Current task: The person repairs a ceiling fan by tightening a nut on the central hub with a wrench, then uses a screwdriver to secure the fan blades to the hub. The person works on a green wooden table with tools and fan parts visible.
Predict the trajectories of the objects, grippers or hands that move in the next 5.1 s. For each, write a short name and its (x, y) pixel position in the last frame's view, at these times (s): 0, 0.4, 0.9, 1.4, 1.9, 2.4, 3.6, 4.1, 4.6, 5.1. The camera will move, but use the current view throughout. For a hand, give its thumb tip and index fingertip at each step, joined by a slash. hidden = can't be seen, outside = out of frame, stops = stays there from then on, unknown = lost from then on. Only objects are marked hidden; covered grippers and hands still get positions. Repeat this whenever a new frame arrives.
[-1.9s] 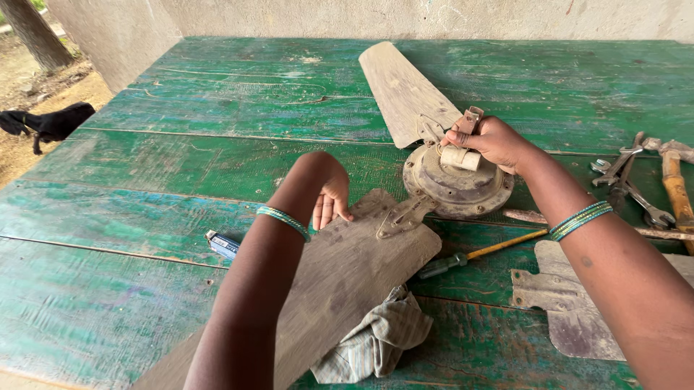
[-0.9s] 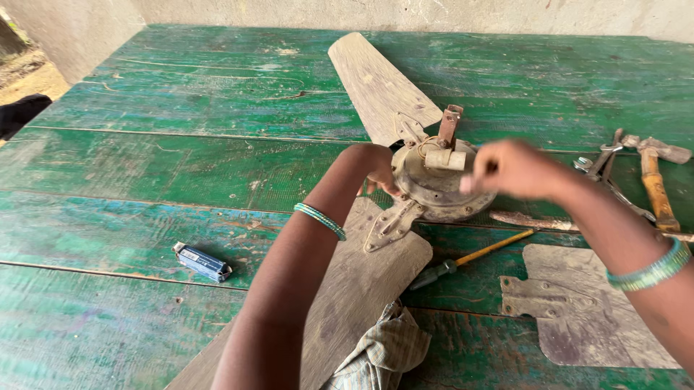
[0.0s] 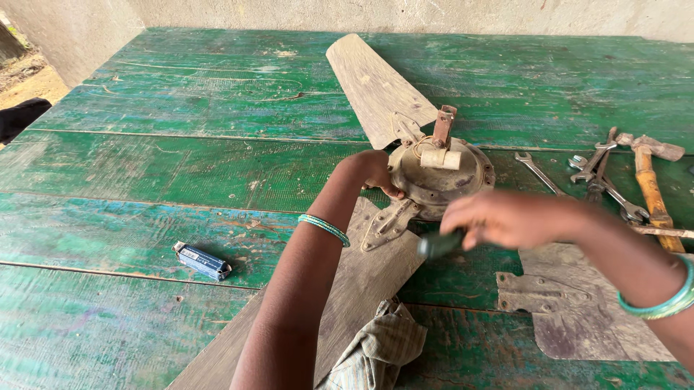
screwdriver with green handle and yellow shaft: (477, 234) (473, 121) (445, 119) (448, 113) (446, 116) (449, 110) (451, 122) (425, 140) (427, 113) (451, 123)
left hand: (399, 203)/(376, 184) (407, 179)/(390, 177) (403, 195)/(392, 165) (403, 196)/(390, 163) (403, 196)/(393, 165) (403, 197)/(390, 164) (405, 202)/(391, 170) (404, 201)/(393, 174) (406, 199)/(396, 172) (406, 199)/(395, 169)
right hand: (466, 245)/(451, 245) (484, 121)/(471, 108) (465, 107)/(446, 95) (475, 94)/(455, 85) (469, 93)/(445, 82) (473, 89)/(450, 76) (468, 83)/(454, 86) (443, 93)/(433, 124) (419, 81)/(422, 45) (485, 39)/(464, 81)

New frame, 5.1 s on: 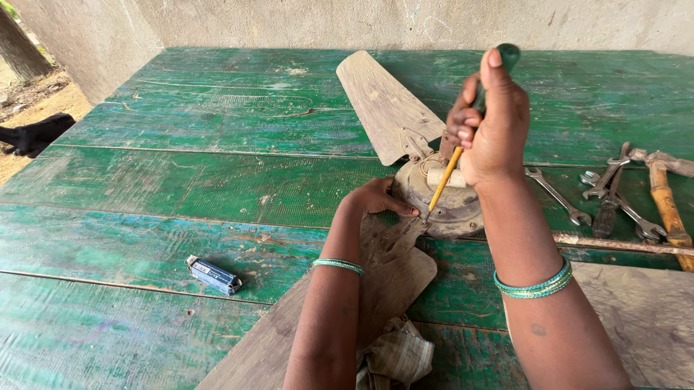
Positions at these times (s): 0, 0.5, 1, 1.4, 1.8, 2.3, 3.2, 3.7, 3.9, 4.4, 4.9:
screwdriver with green handle and yellow shaft: (461, 145) (458, 130) (451, 137) (466, 140) (464, 135) (467, 139) (464, 142) (443, 154) (441, 136) (467, 141) (432, 138)
left hand: (414, 217)/(403, 185) (416, 216)/(393, 199) (417, 212)/(403, 205) (416, 214)/(405, 208) (417, 211)/(402, 200) (418, 212)/(400, 200) (419, 211)/(403, 202) (419, 210)/(404, 200) (418, 210)/(400, 197) (419, 209)/(399, 193) (418, 210)/(404, 200)
right hand: (495, 63)/(473, 103) (459, 61)/(459, 90) (444, 68)/(450, 99) (506, 45)/(490, 75) (496, 43)/(469, 88) (500, 54)/(477, 101) (495, 57)/(468, 102) (449, 92)/(449, 122) (415, 74)/(429, 98) (496, 56)/(481, 73) (404, 96)/(415, 123)

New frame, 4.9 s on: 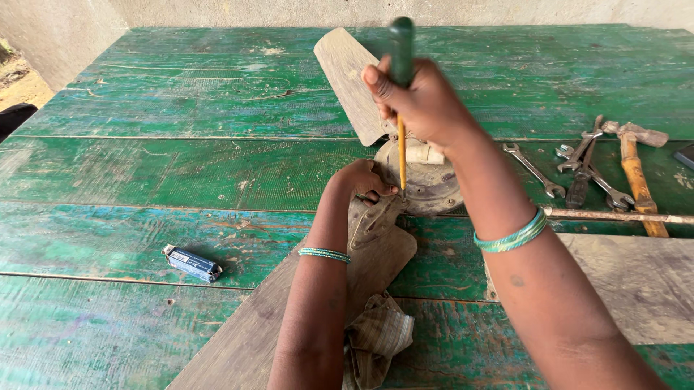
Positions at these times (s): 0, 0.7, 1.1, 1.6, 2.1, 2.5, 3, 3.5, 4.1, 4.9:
screwdriver with green handle and yellow shaft: (401, 117) (404, 112) (421, 116) (409, 112) (421, 127) (436, 120) (420, 119) (460, 114) (440, 109) (439, 104)
right hand: (370, 73)/(385, 102) (377, 67)/(389, 97) (410, 36)/(418, 48) (382, 55)/(396, 81) (425, 50)/(425, 85) (428, 38)/(447, 51) (462, 7)/(428, 77) outside (443, 21)/(481, 33) (429, 64)/(463, 59)

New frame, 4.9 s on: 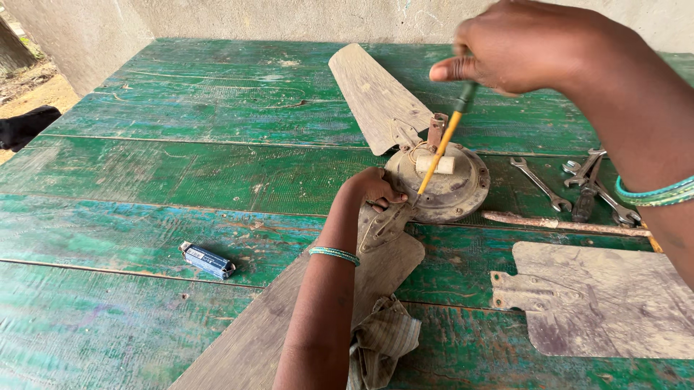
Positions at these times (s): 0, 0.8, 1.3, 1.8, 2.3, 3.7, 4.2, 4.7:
screwdriver with green handle and yellow shaft: (457, 115) (463, 116) (472, 117) (461, 117) (468, 120) (454, 122) (516, 131) (524, 190)
right hand: (449, 76)/(482, 73) (465, 64)/(454, 61) (472, 68)/(488, 70) (462, 79)/(470, 59) (474, 74)/(451, 51) (471, 89)/(462, 61) (542, 71)/(550, 74) (561, 148)/(557, 160)

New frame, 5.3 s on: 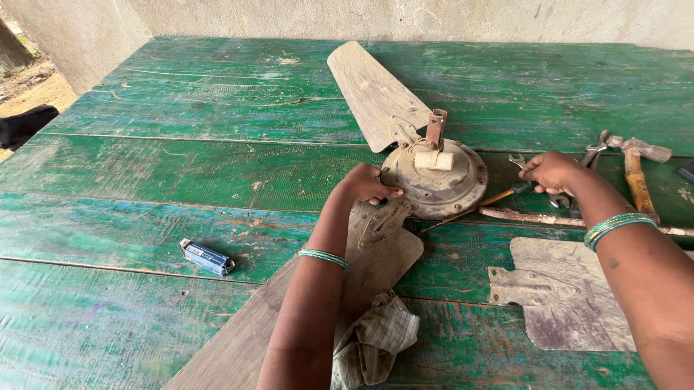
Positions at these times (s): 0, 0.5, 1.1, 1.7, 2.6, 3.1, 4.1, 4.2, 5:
screwdriver with green handle and yellow shaft: (497, 198) (495, 201) (495, 201) (495, 201) (495, 201) (491, 204) (511, 198) (518, 195) (470, 151)
left hand: (401, 195)/(382, 190) (399, 196)/(378, 192) (397, 197)/(384, 195) (399, 198)/(380, 196) (366, 206)/(347, 210) (395, 180)/(367, 193) (390, 162)/(378, 177) (389, 162)/(377, 178) (392, 179)/(379, 189)
right hand: (521, 176)/(524, 177) (465, 149)/(468, 146) (418, 211)/(421, 211) (439, 244)/(438, 243) (415, 253)/(392, 212) (507, 198)/(510, 198) (546, 199)/(538, 189) (554, 198)/(544, 188) (479, 124)/(492, 95)

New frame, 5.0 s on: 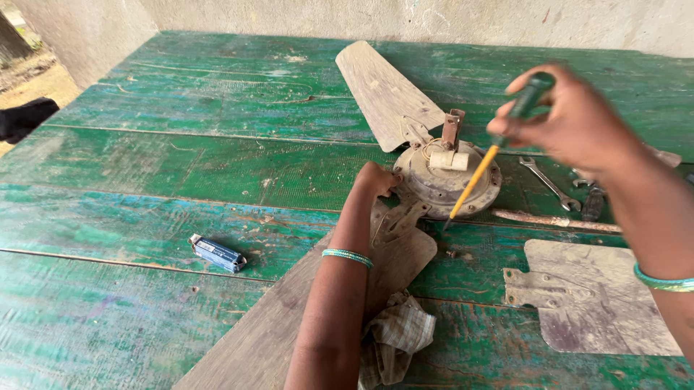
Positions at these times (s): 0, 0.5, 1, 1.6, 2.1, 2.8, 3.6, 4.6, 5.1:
screwdriver with green handle and yellow shaft: (493, 151) (482, 102) (476, 119) (466, 128) (460, 124) (443, 119) (426, 122) (439, 110) (451, 104)
right hand: (502, 123)/(515, 95) (486, 88)/(485, 86) (479, 119)/(475, 110) (472, 130)/(472, 103) (467, 122)/(470, 96) (447, 113)/(453, 101) (408, 83)/(423, 56) (462, 3)/(452, 46) (486, 2)/(464, 13)

